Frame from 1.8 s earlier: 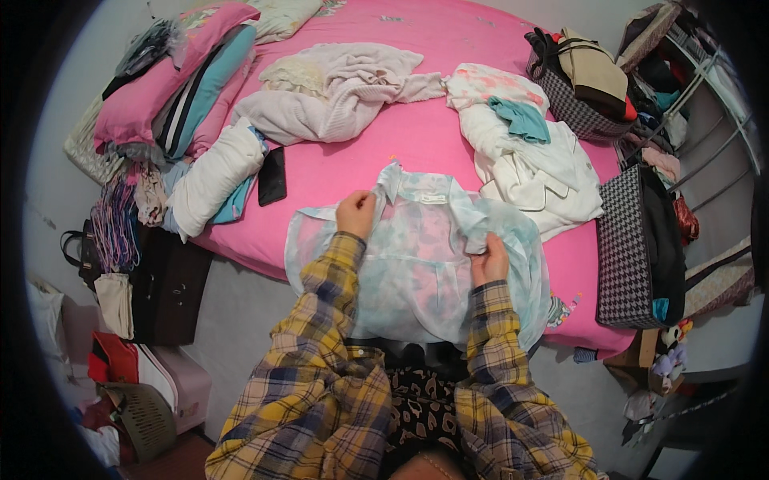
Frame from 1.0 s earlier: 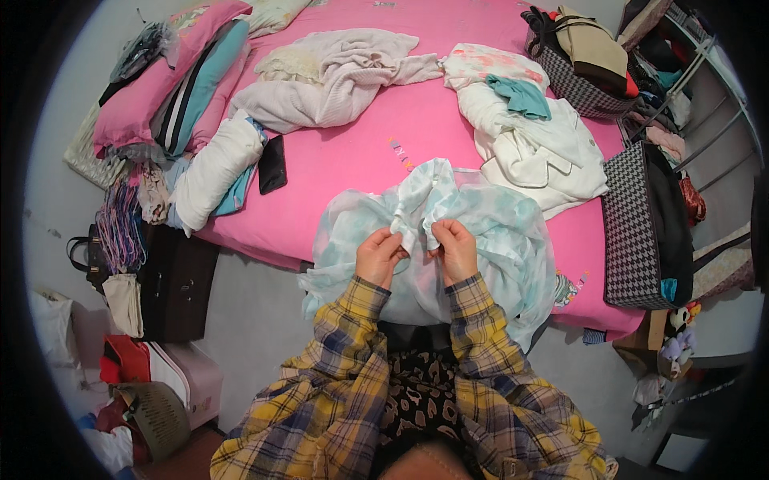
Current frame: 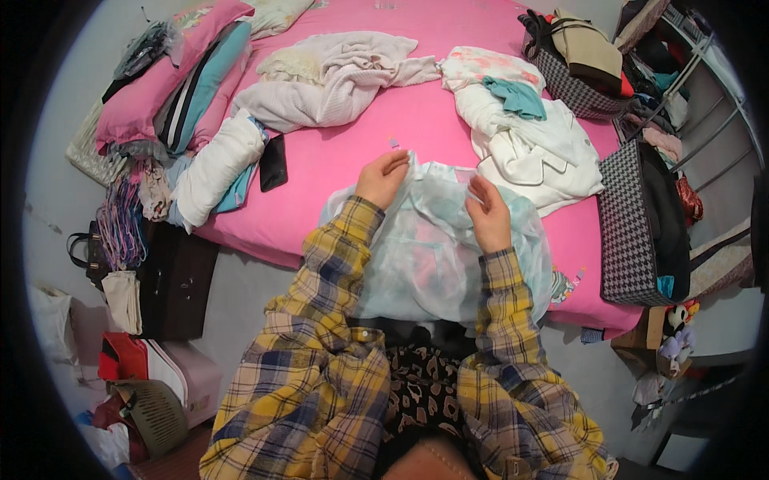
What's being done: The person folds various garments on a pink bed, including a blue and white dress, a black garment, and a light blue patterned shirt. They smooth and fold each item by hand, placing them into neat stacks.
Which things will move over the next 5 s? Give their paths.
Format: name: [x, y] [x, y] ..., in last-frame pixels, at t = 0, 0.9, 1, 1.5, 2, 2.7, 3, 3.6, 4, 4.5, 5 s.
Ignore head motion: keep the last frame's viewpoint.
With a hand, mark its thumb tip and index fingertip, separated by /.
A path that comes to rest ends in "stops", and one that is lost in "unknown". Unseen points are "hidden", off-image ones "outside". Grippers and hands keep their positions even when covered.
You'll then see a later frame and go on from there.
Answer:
left hand: [407, 168]/[408, 156] [396, 217]/[389, 211] [396, 218]/[390, 212] [397, 217]/[394, 213] [401, 227]/[401, 219] [404, 231]/[402, 221] [407, 229]/[402, 222] [405, 228]/[403, 223] [404, 230]/[404, 223] [410, 232]/[404, 225] [410, 232]/[407, 227]
right hand: [470, 203]/[477, 179] [425, 220]/[429, 215] [421, 220]/[427, 214] [418, 220]/[420, 220] [420, 218]/[422, 221] [419, 218]/[421, 221] [416, 223]/[419, 224] [415, 224]/[415, 226] stops

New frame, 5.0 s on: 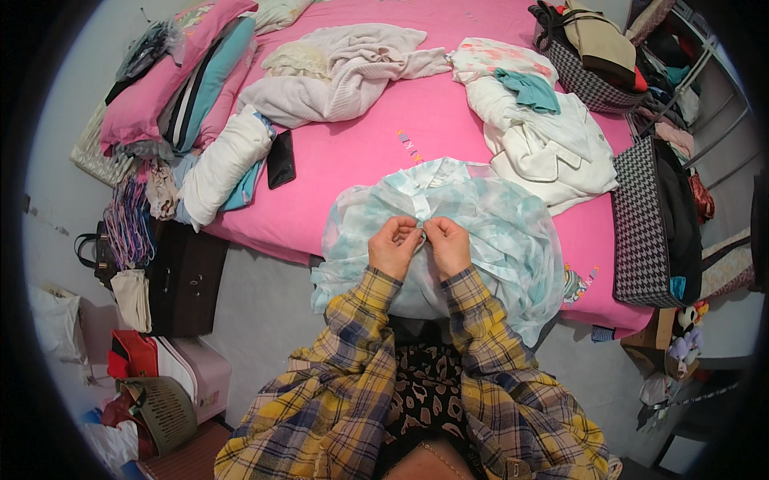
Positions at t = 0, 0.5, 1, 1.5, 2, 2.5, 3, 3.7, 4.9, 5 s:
sheer light blue patterned shirt: [433, 240] [430, 239] [449, 208] [435, 219] [435, 212] [433, 214] [435, 216] [445, 204] [440, 215] [438, 216]
left hand: [417, 230]/[414, 224] [402, 209]/[402, 218] [416, 60]/[419, 68] [371, 189]/[367, 183] [391, 200]/[381, 189] [382, 197]/[378, 193] [374, 190]/[372, 191] [407, 220]/[407, 209] [400, 246]/[399, 233] [399, 246]/[398, 235]
right hand: [426, 222]/[422, 226] [432, 229]/[435, 228] [461, 248]/[470, 232] [511, 230]/[515, 222] [436, 219]/[445, 216] [447, 214]/[451, 219] [444, 214]/[446, 218] [420, 219]/[423, 217] [416, 245]/[418, 245] [415, 245]/[418, 245]

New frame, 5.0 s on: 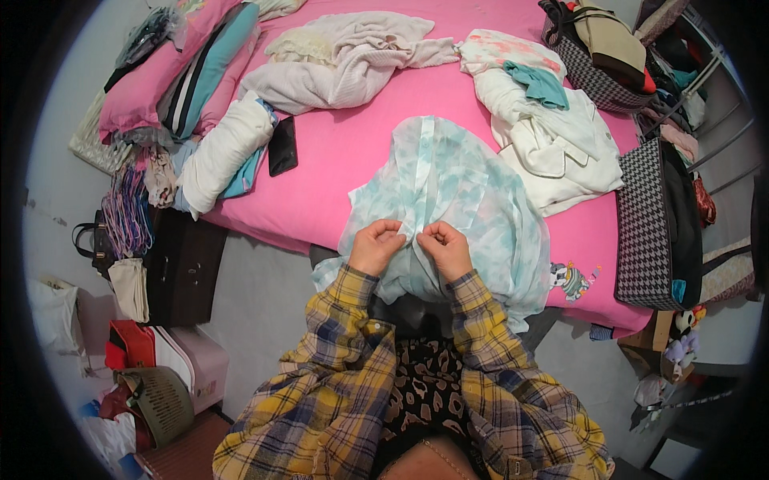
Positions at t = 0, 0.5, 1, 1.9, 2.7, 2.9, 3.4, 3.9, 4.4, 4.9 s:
left hand: [403, 237]/[403, 225] [407, 235]/[406, 229] [409, 237]/[408, 229] [412, 239]/[412, 223] [412, 236]/[412, 232] [409, 236]/[410, 233] [410, 229]/[410, 225] [412, 231]/[410, 231] [414, 231]/[414, 227] [409, 219]/[411, 226]
right hand: [420, 236]/[423, 237] [417, 236]/[419, 237] [419, 236]/[419, 238] [422, 228]/[416, 238] [423, 228]/[421, 233] [423, 227]/[421, 233] [424, 220]/[422, 224] [421, 226]/[420, 229] stops

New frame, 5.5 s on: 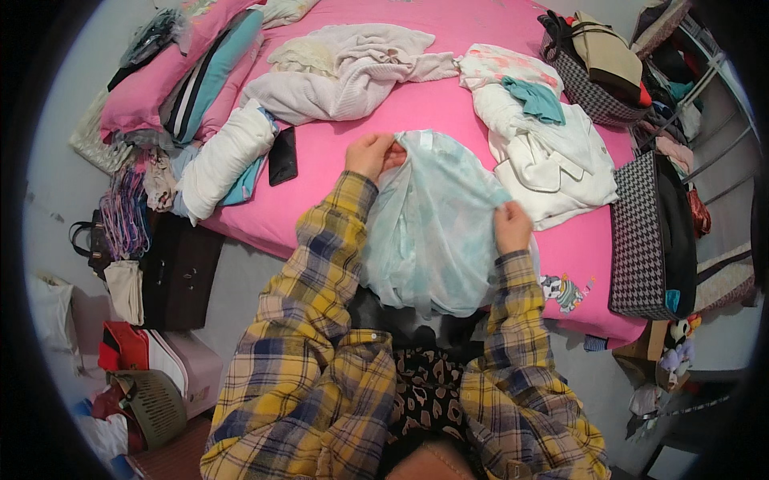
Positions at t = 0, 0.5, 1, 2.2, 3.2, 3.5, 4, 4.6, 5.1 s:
sheer light blue patterned shirt: [433, 222] [435, 220] [438, 205] [440, 212] [437, 219] stops
left hand: [391, 133]/[395, 137] [372, 183]/[373, 177] [376, 222]/[370, 211] [382, 240]/[386, 227] [387, 256]/[385, 251] [389, 258]/[388, 252] [391, 260]/[392, 255] [392, 257]/[395, 248] [396, 254]/[394, 243]
right hand: [497, 210]/[501, 207] [456, 219]/[456, 212] [422, 226]/[428, 223] [409, 238]/[411, 242] [400, 261]/[403, 264] [400, 261]/[403, 265] [403, 261]/[407, 263] [405, 256]/[407, 259] [403, 254]/[403, 258]

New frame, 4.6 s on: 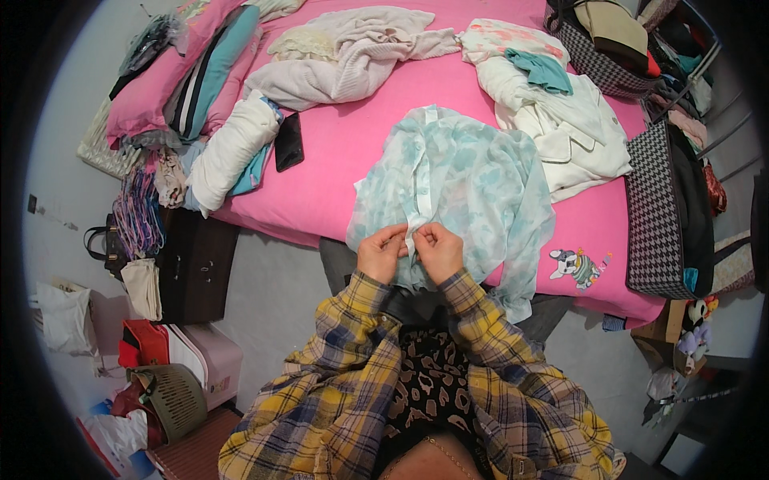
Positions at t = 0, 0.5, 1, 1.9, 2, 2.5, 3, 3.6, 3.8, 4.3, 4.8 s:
sheer light blue patterned shirt: [449, 194] [450, 195] [449, 194] [450, 195] [448, 195] [447, 195] [440, 198] [438, 201] [398, 227] [371, 174] [452, 104]
left hand: [403, 234]/[406, 226] [407, 231]/[405, 220] [411, 235]/[408, 218] [414, 237]/[414, 233] [414, 239]/[414, 234] [416, 243]/[414, 236] [361, 178]/[356, 168] [401, 182]/[413, 166] [367, 194]/[387, 179] unknown
right hand: [416, 233]/[419, 236] [415, 231]/[415, 235] [420, 227]/[420, 236] [424, 227]/[424, 234] [424, 228]/[425, 235] [425, 231]/[427, 240] [531, 163]/[540, 153] [424, 280]/[403, 251] [453, 201]/[458, 159] [612, 178]/[615, 168] unknown

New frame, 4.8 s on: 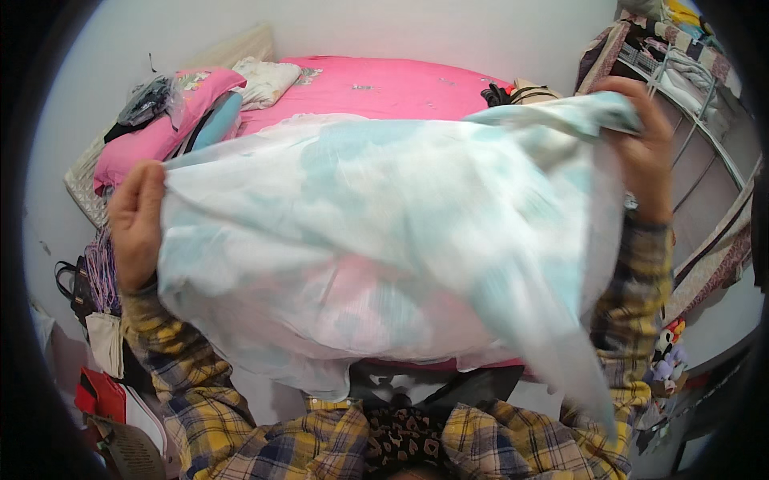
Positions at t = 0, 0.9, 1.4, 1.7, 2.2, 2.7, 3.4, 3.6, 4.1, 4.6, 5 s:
sheer light blue patterned shirt: [396, 234] [367, 272] [373, 281] [375, 280] [372, 275] [379, 271] [386, 257] [375, 261] [371, 266] [369, 267] [353, 251]
left hand: [157, 172]/[167, 183] [244, 309]/[245, 307] [285, 343]/[285, 344] [245, 330]/[245, 336] [274, 315]/[277, 314] [349, 223]/[365, 213] [297, 143]/[296, 141] [324, 193]/[323, 188] [339, 292]/[341, 281] [308, 305]/[313, 295] [357, 278]/[381, 282]
right hand: [606, 122]/[602, 90] [504, 310]/[502, 308] [475, 337]/[480, 334] [516, 326]/[517, 326] [523, 315]/[529, 310] [525, 315]/[528, 311] [524, 317]/[530, 312] [523, 316]/[530, 312] [559, 266]/[558, 268] [562, 247]/[563, 243] [428, 332]/[424, 323]

